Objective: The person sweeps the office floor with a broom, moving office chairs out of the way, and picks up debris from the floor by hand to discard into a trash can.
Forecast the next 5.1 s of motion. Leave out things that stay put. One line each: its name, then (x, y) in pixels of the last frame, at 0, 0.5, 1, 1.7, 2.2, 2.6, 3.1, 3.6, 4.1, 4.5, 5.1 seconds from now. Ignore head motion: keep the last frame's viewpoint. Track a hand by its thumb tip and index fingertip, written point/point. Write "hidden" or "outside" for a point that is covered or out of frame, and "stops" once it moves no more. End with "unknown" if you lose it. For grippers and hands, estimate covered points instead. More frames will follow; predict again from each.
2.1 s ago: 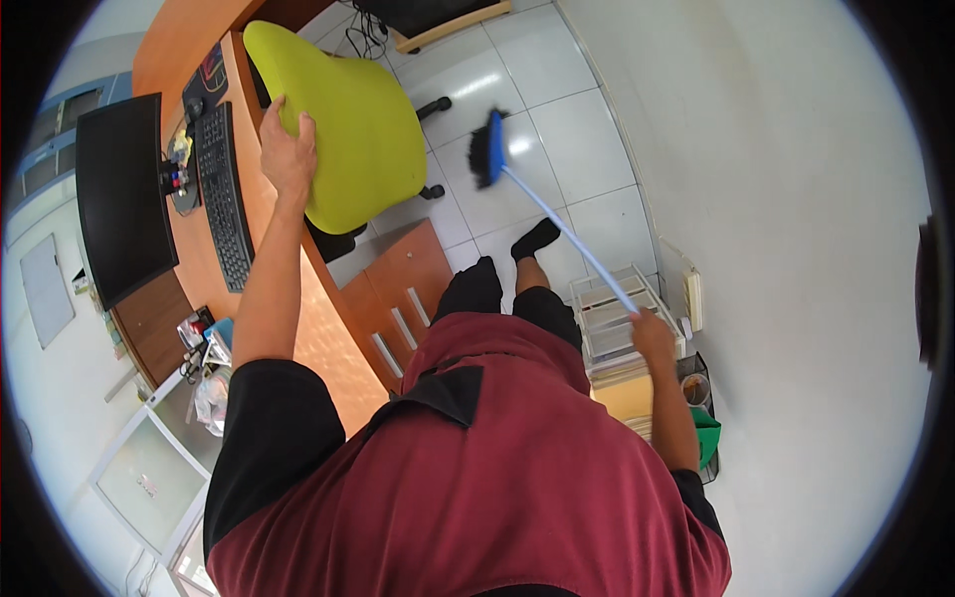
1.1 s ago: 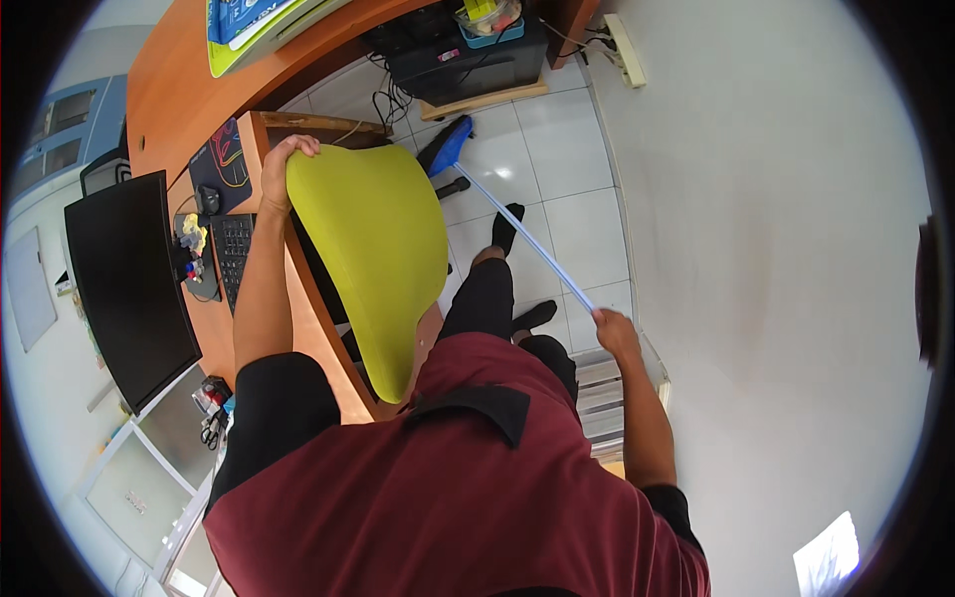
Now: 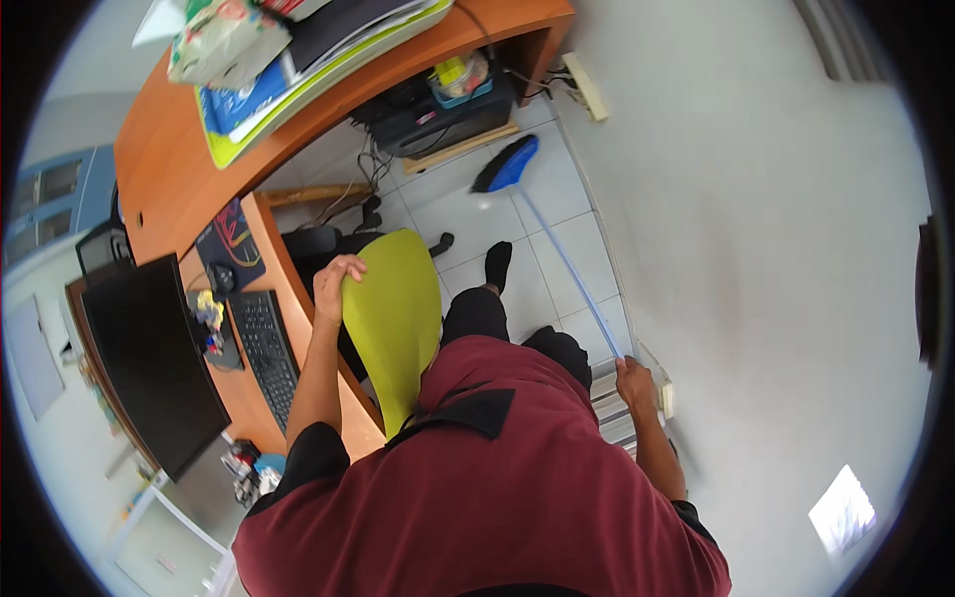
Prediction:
blue broom with black bristles: (549, 236) (549, 246) (575, 204) (584, 200) (604, 310) (588, 301) (602, 390) (609, 420) (617, 295) (623, 225) (615, 207)
left hand: (340, 261)/(355, 279) (360, 263)/(358, 274) (380, 270)/(369, 274) (376, 262)/(366, 265) (374, 255)/(364, 259) (374, 260)/(361, 256) (487, 263)/(477, 250) (552, 324)/(550, 307) (604, 346)/(616, 339) (623, 275)/(627, 269) (622, 273)/(624, 266)
right hand: (618, 357)/(620, 364) (598, 352)/(601, 357) (639, 314)/(641, 319) (615, 283)/(621, 290) (626, 421)/(630, 424) (593, 391)/(594, 396) (587, 481)/(585, 485) (581, 505)/(582, 509) (636, 425)/(647, 419) (680, 376)/(689, 375) (677, 370)/(684, 361)

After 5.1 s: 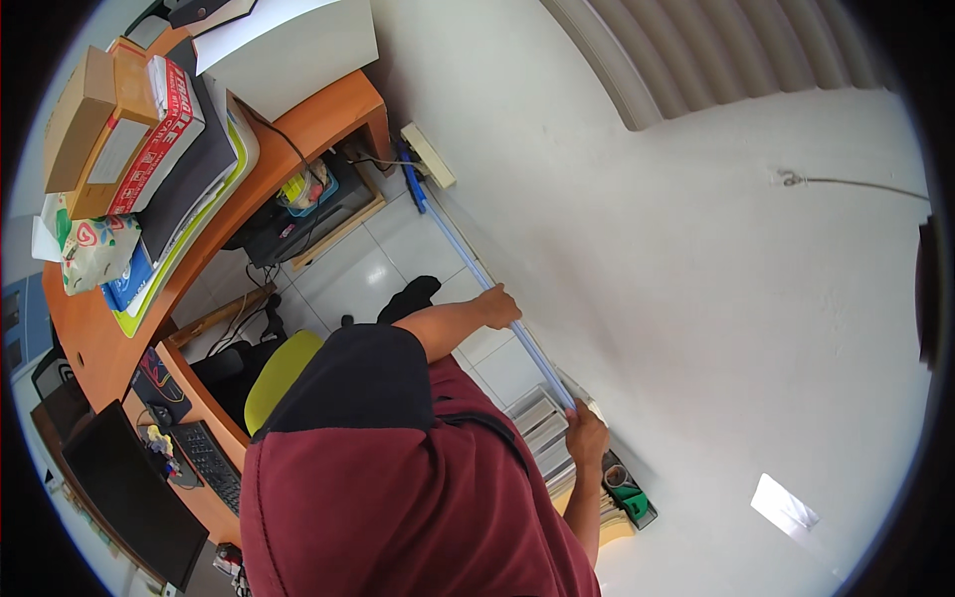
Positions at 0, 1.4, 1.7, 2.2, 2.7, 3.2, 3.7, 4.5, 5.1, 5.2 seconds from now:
blue broom with black bristles: (477, 272) (463, 275) (498, 350) (481, 351) (474, 384) (522, 419) (471, 405) (508, 432) (466, 432) (456, 453)
left hand: (503, 327)/(504, 320) (500, 325)/(503, 317) (525, 418)/(523, 414) (487, 389)/(490, 386) (490, 427)/(488, 419) (516, 454)/(521, 453) (459, 413)/(478, 390) (438, 301)/(434, 291) (455, 312)/(450, 305) (464, 310)/(459, 304)
right hand: (570, 411)/(576, 400) (526, 380)/(530, 373) (547, 466)/(555, 458) (516, 448)/(524, 441) (537, 482)/(529, 484) (554, 510)/(551, 509) (480, 462)/(480, 464) (441, 479)/(432, 480) (418, 485)/(413, 487) (417, 498)/(411, 500)

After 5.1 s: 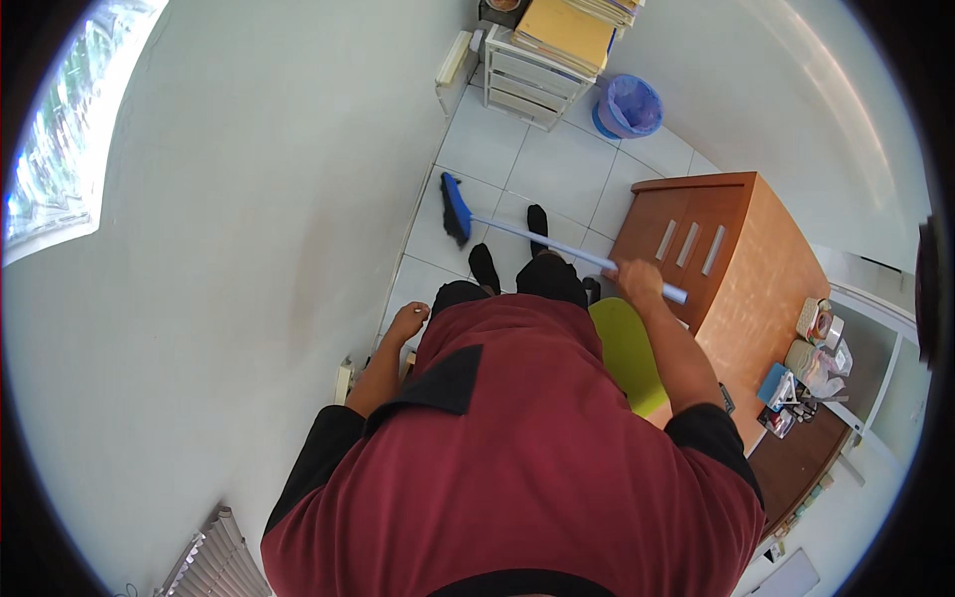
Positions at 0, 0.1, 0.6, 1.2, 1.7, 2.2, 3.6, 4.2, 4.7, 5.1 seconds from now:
blue broom with black bristles: (534, 237) (569, 227) (657, 223) (642, 203) (616, 192) (614, 215) (609, 220) (612, 223) (613, 228) (615, 234)
left hand: (427, 308)/(427, 309) (418, 305)/(419, 305) (466, 288)/(461, 285) (505, 215)/(497, 217) (466, 136)/(454, 130) (473, 129)/(459, 120) (466, 129)/(459, 124) (458, 127)/(458, 129) stops
right hand: (618, 273)/(626, 270) (641, 259)/(649, 260) (720, 290)/(728, 298) (681, 208)/(682, 211) (690, 177)/(697, 187) (693, 209)/(708, 222) (679, 207)/(691, 234) (686, 214)/(702, 237) (687, 223)/(704, 247) (695, 233)/(710, 257)

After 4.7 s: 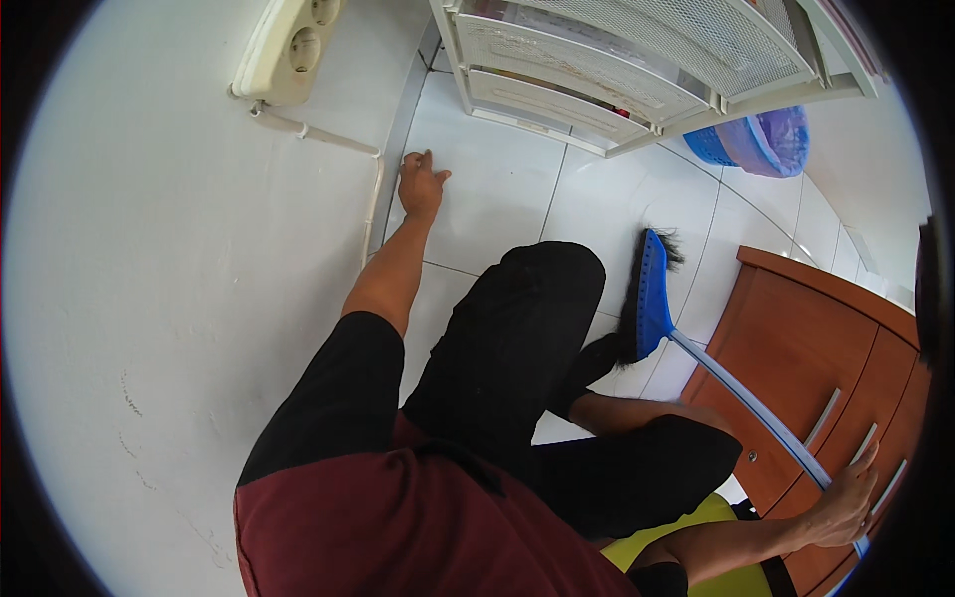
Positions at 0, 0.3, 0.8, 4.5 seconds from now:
left hand: (442, 169)/(430, 159) (437, 164)/(430, 166) (518, 185)/(515, 184) (716, 173)/(719, 168)

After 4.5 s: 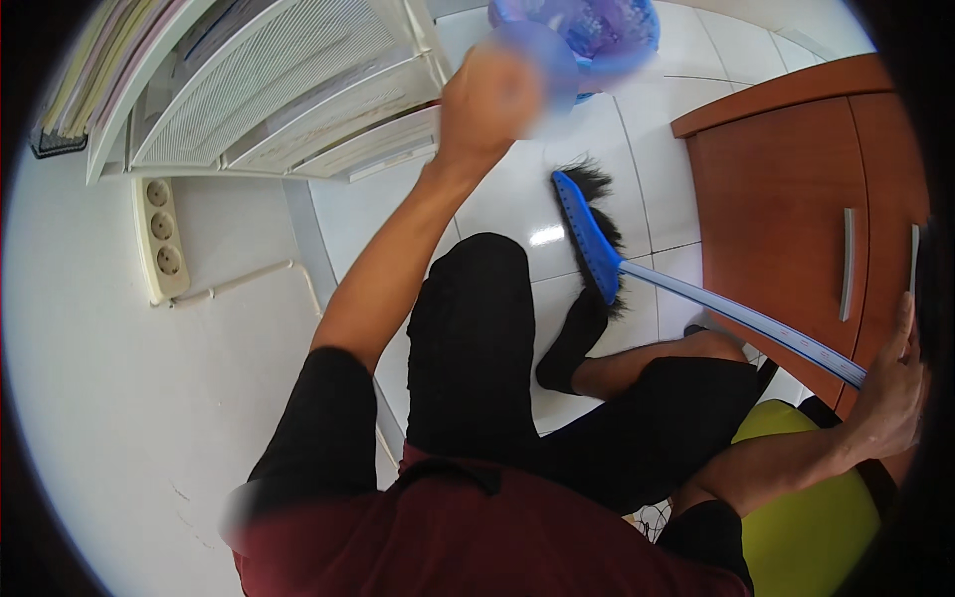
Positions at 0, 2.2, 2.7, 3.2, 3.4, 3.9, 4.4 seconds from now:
blue broom with black bristles: hidden hidden hidden hidden (714, 293) (765, 327) (721, 293)
left hand: (519, 88)/(514, 83) (372, 160)/(374, 160) (364, 185)/(364, 181) (484, 140)/(485, 136) outside (590, 49)/(570, 38) (556, 133)/(555, 120)

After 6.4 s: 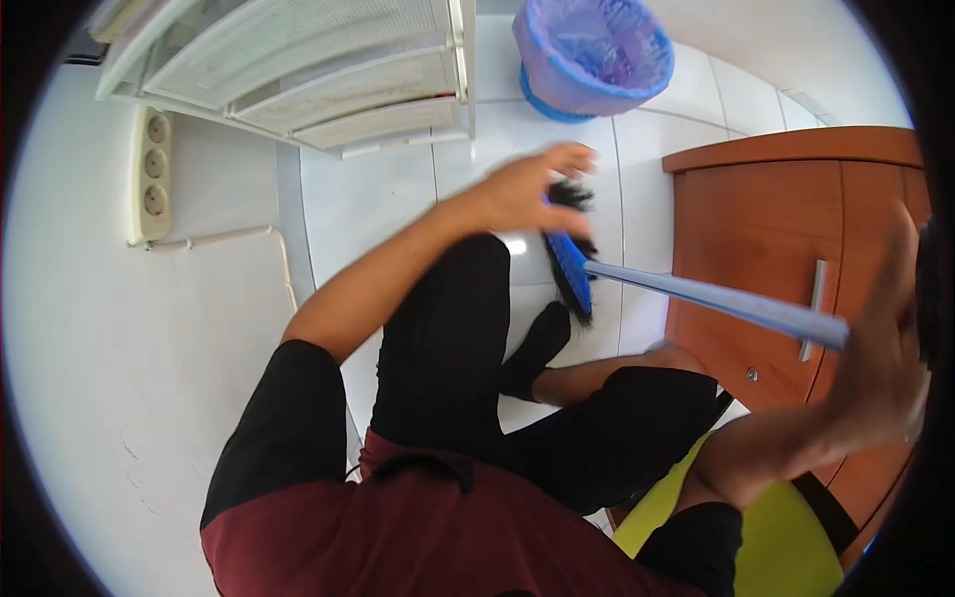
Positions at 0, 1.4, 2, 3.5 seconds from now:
blue broom with black bristles: (694, 293) (369, 224) (305, 232) (312, 229)
left hand: (579, 234)/(589, 154) (280, 211)/(299, 245) (237, 218)/(253, 234) (240, 215)/(256, 226)
right hand: (862, 235)/(890, 234) (621, 137)/(617, 134) (644, 183)/(644, 184) (639, 185)/(639, 184)

